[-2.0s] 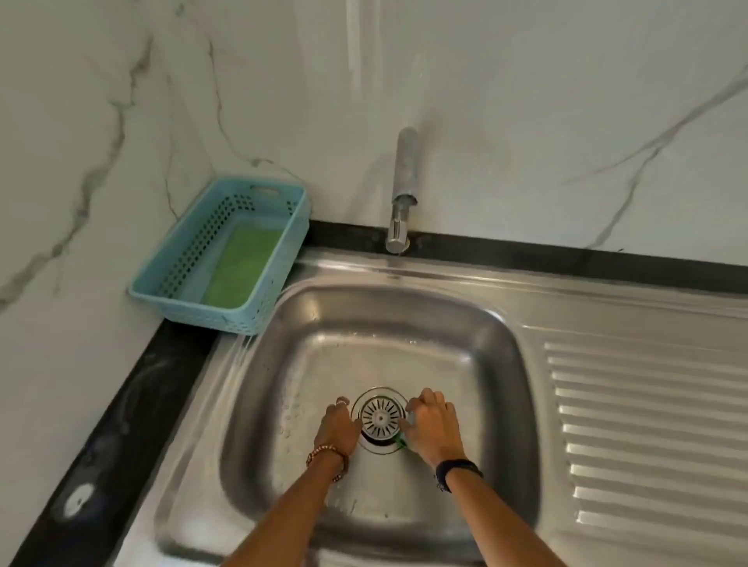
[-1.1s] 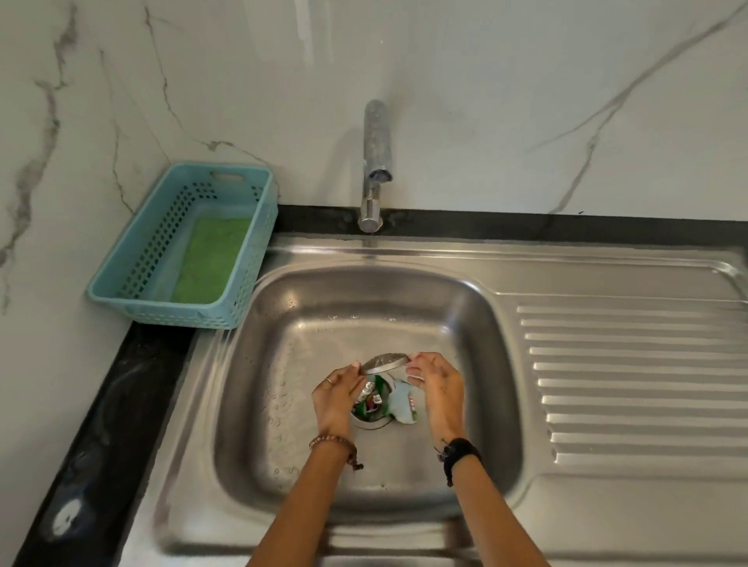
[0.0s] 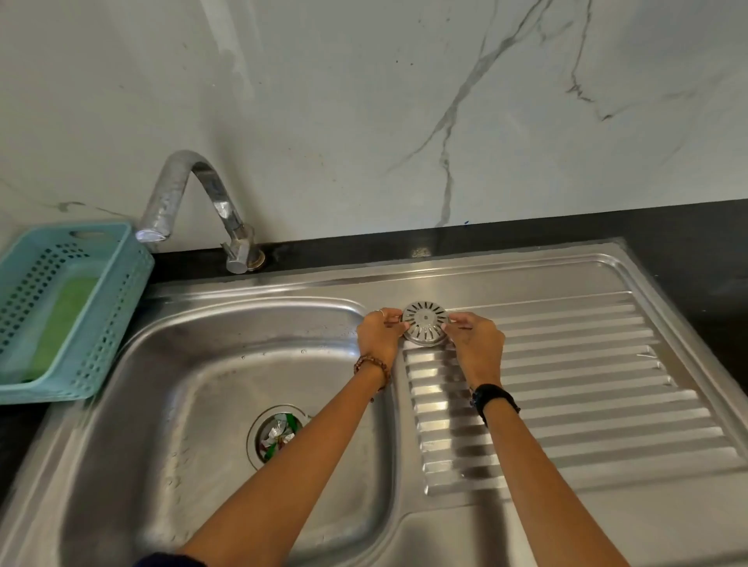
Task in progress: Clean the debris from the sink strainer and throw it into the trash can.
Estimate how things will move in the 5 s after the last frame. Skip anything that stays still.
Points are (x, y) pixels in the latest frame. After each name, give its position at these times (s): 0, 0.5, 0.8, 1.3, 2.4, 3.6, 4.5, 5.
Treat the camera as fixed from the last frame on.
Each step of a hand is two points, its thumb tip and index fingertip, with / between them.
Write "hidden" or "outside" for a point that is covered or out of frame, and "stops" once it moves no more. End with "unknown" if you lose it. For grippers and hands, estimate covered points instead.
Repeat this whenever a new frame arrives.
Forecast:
large pale blue and green wrapper piece: (316, 441) (316, 441) (314, 443) (331, 441) outside hidden hidden hidden
green and silver wrapper scrap: (275, 433) (275, 433) (272, 430) (294, 440) outside hidden hidden hidden
small green wrapper scrap: hidden hidden hidden hidden hidden hidden (230, 494) (286, 447)
left hand: (405, 324)/(400, 315) (304, 391)/(314, 388) (255, 435)/(261, 432) (268, 431)/(273, 426) outside outside (204, 455)/(211, 462) (268, 437)/(268, 433)
right hand: (445, 324)/(450, 315) (322, 372)/(316, 369) (300, 417)/(299, 415) (316, 433)/(327, 427) outside outside (270, 422)/(262, 431) (283, 408)/(287, 397)

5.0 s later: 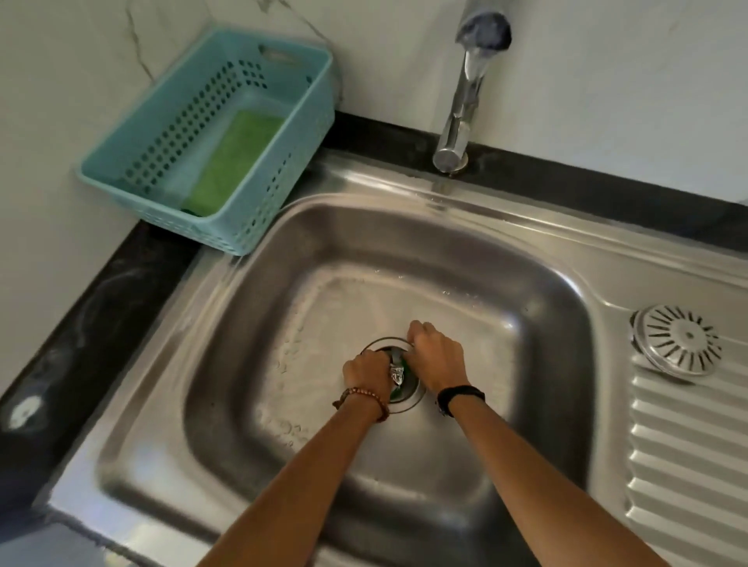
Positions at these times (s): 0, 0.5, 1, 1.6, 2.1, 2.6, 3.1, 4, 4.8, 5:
bright green wrapper scrap: (408, 365) (400, 346) outside outside hidden hidden hidden hidden hidden outside
small green wrapper scrap: (394, 386) (374, 373) outside outside outside stops
pink and yellow wrapper scrap: hidden (391, 380) (391, 380) (391, 380) (391, 380) (391, 380) (391, 380) (404, 366) outside outside
small red wrapper scrap: (378, 382) (378, 382) (378, 382) (378, 382) (378, 382) (378, 382) (378, 382) hidden outside outside
left hand: (381, 368)/(379, 362) (365, 361)/(354, 361) outside outside outside outside (344, 357)/(343, 359) (369, 360)/(366, 356) outside outside
right hand: (406, 346)/(414, 336) (410, 336)/(407, 336) outside outside outside outside (422, 376)/(417, 378) (397, 358)/(416, 365) outside outside

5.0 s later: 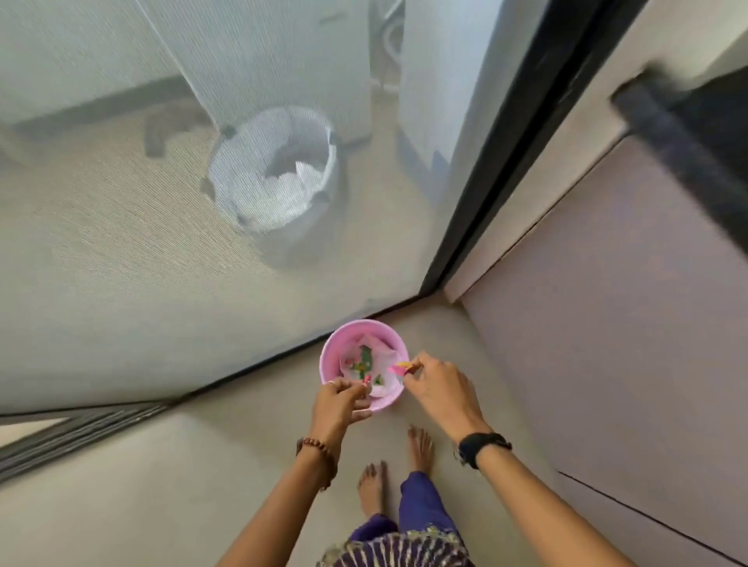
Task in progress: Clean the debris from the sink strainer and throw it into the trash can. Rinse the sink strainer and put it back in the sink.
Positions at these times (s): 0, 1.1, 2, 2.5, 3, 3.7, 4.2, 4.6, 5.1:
left hand: (365, 389)/(368, 394) (694, 307)/(722, 330) outside outside outside outside outside outside outside
right hand: (400, 369)/(406, 364) outside outside outside outside outside outside outside outside

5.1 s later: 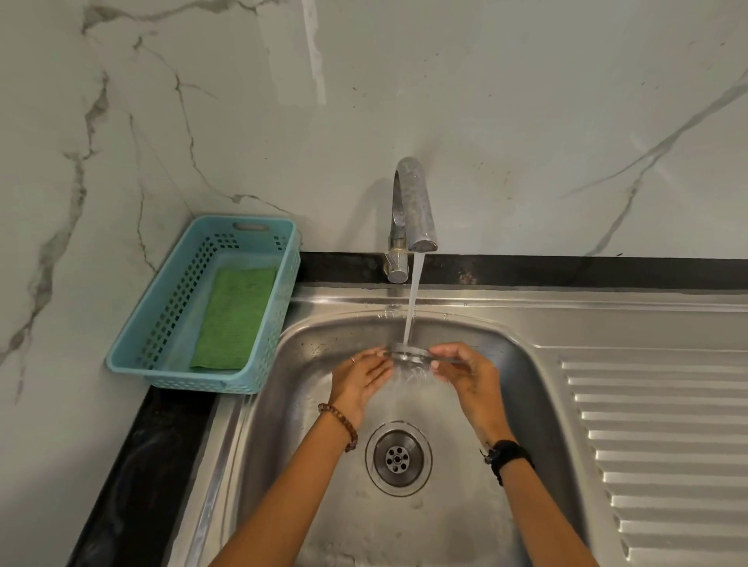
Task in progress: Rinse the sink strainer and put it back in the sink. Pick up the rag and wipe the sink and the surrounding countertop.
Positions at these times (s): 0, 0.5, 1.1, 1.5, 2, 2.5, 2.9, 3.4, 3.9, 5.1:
round metal sink strainer: (410, 355) (393, 359) (389, 369) (405, 368) (398, 377) (405, 366) (397, 388) (411, 437) (407, 456) (389, 462)
left hand: (385, 359)/(387, 354) (383, 379)/(384, 362) (369, 369)/(383, 381) (384, 367)/(390, 351) (380, 374)/(380, 362) (388, 368)/(387, 357) (379, 392)/(376, 377) (380, 448)/(366, 382) (366, 512)/(376, 439) (360, 420)/(373, 390)
right hand: (433, 363)/(429, 352) (403, 357)/(399, 331) (399, 361)/(393, 341) (426, 363)/(423, 355) (418, 368)/(410, 366) (382, 246)/(372, 264) (403, 381)/(408, 367) (436, 431)/(429, 422) (435, 450)/(434, 448) (371, 406)/(358, 401)

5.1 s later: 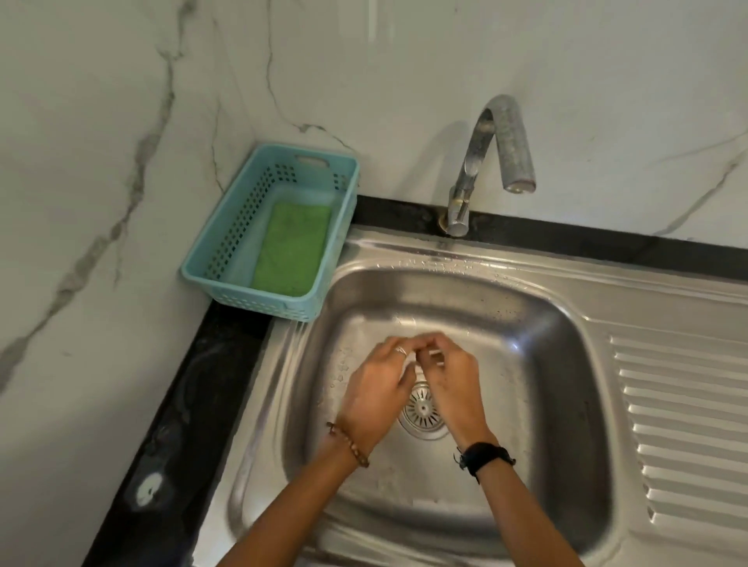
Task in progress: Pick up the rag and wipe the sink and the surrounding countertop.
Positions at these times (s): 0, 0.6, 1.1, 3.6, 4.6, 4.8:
green cleaning rag: (291, 248) (289, 245) (268, 204) (390, 259) (371, 275) (430, 284)
light blue plastic basket: (276, 231) (276, 231) (276, 231) (283, 218) (285, 226) (282, 229)
left hand: (411, 359)/(426, 334) (267, 260)/(267, 245) (235, 195)/(243, 189) (310, 268)/(291, 262) (317, 279)/(303, 290) (313, 291)/(306, 294)
right hand: (420, 349)/(408, 342) (298, 228)/(303, 227) (255, 193)/(261, 143) (373, 256)/(387, 243) (358, 271)/(356, 236) (434, 288)/(434, 247)

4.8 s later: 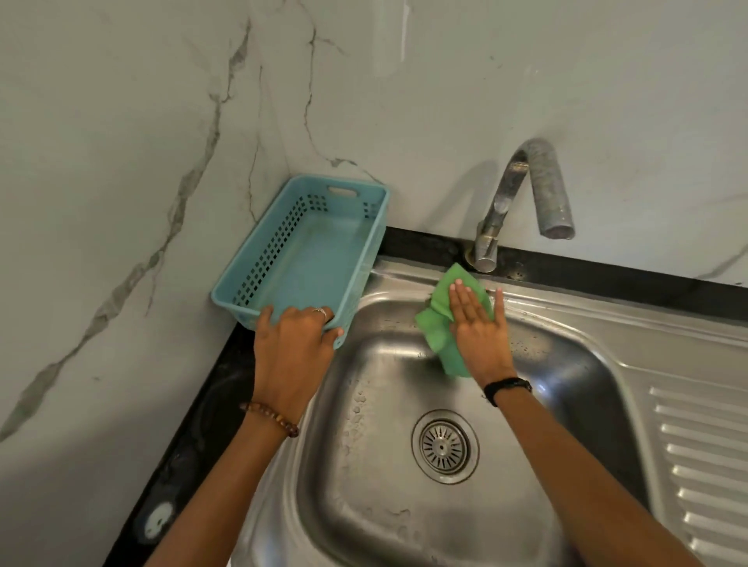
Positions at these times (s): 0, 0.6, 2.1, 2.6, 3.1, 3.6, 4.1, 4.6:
green cleaning rag: (453, 318) (437, 296) (479, 326) (664, 361) outside (656, 339) (582, 315) (695, 359)
left hand: (336, 323)/(327, 325) (420, 343)/(421, 283) (399, 336)/(395, 269) (414, 344)/(408, 280) (515, 316)/(517, 273) (503, 312)/(507, 273) (504, 311)/(504, 279) (503, 313)/(509, 273)
right hand: (457, 322)/(459, 281) (399, 282)/(397, 252) (494, 307)/(485, 285) (720, 339)/(696, 330) outside (592, 324)/(608, 296) (569, 338)/(556, 300) (674, 367)/(668, 324)

